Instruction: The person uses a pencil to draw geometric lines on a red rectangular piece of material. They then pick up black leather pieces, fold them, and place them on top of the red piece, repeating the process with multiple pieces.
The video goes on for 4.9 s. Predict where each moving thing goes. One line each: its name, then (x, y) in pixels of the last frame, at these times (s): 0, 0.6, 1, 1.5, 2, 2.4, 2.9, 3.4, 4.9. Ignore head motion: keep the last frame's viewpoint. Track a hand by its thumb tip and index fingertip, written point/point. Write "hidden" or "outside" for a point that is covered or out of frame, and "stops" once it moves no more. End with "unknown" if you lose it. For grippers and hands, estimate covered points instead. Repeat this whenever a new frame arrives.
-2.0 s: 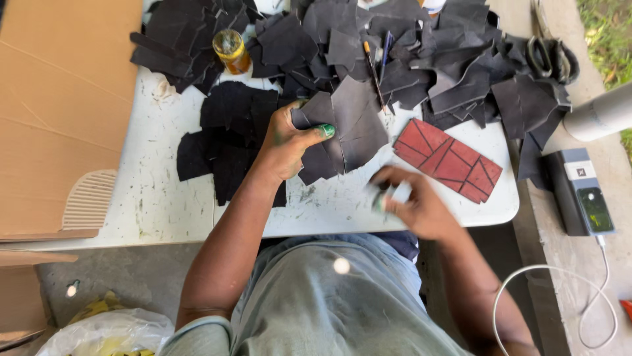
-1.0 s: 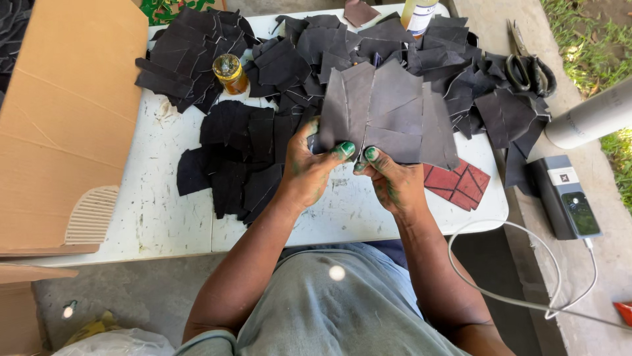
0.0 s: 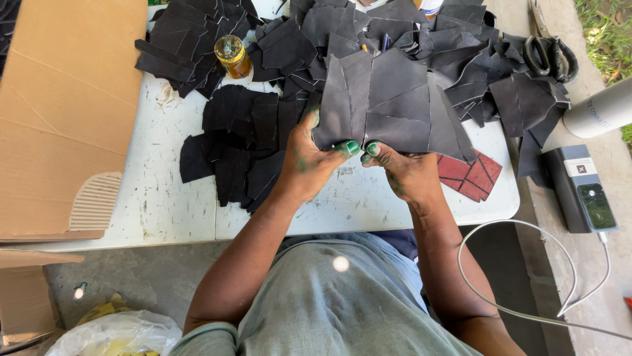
black leather patchwork panel: (389, 105) (389, 99) (392, 104) (388, 116) (388, 128) (369, 146) (368, 146) (367, 150) (363, 146)
left hand: (350, 147)/(322, 111) (353, 140)/(337, 112) (354, 143)/(342, 118) (357, 139)/(359, 121) (354, 149)/(350, 145) (335, 183)/(332, 150) (336, 186)/(331, 156) stops
right hand: (374, 146)/(375, 137) (373, 140)/(375, 133) (369, 138)/(374, 133) (387, 145)/(388, 125) (370, 159)/(370, 155) (373, 175)/(366, 171) (354, 169)/(347, 168) (354, 164)/(348, 163) (354, 163)/(344, 158)

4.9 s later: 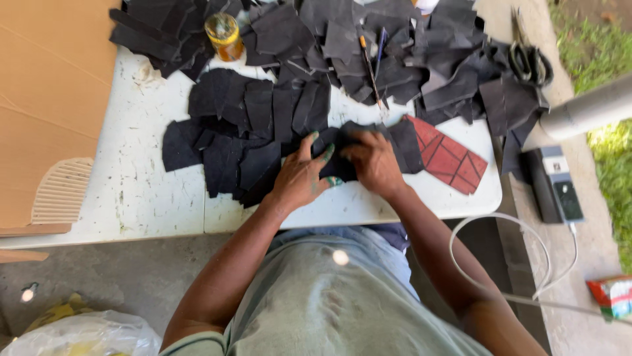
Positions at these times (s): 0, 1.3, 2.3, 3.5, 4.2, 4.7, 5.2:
black leather patchwork panel: (363, 138) (368, 154) (390, 156) (376, 158) (380, 155) (379, 154) (372, 157)
red rectangular template with geometric lines: (446, 155) (446, 155) (543, 123) (392, 153) (391, 153) stops
left hand: (333, 183)/(328, 148) (326, 172)/(314, 137) (351, 172)/(339, 141) (328, 150)/(330, 126) (333, 149)/(329, 120) (334, 153)/(330, 117) (325, 149)/(325, 123)
right hand: (353, 156)/(343, 150) (357, 192)/(354, 166) (531, 152)/(543, 152) (427, 158)/(420, 154) (428, 157)/(421, 153) (428, 160)/(422, 154) (424, 160)/(416, 155)

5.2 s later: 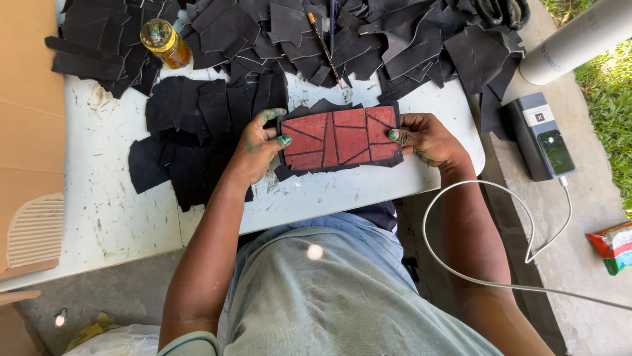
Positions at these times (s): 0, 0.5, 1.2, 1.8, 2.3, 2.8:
left hand: (288, 139)/(285, 112) (288, 138)/(284, 110) (292, 151)/(288, 122) (290, 154)/(284, 132) stops
right hand: (393, 133)/(385, 129) (391, 132)/(386, 130) (384, 143)/(394, 127) (390, 145)/(391, 124) stops

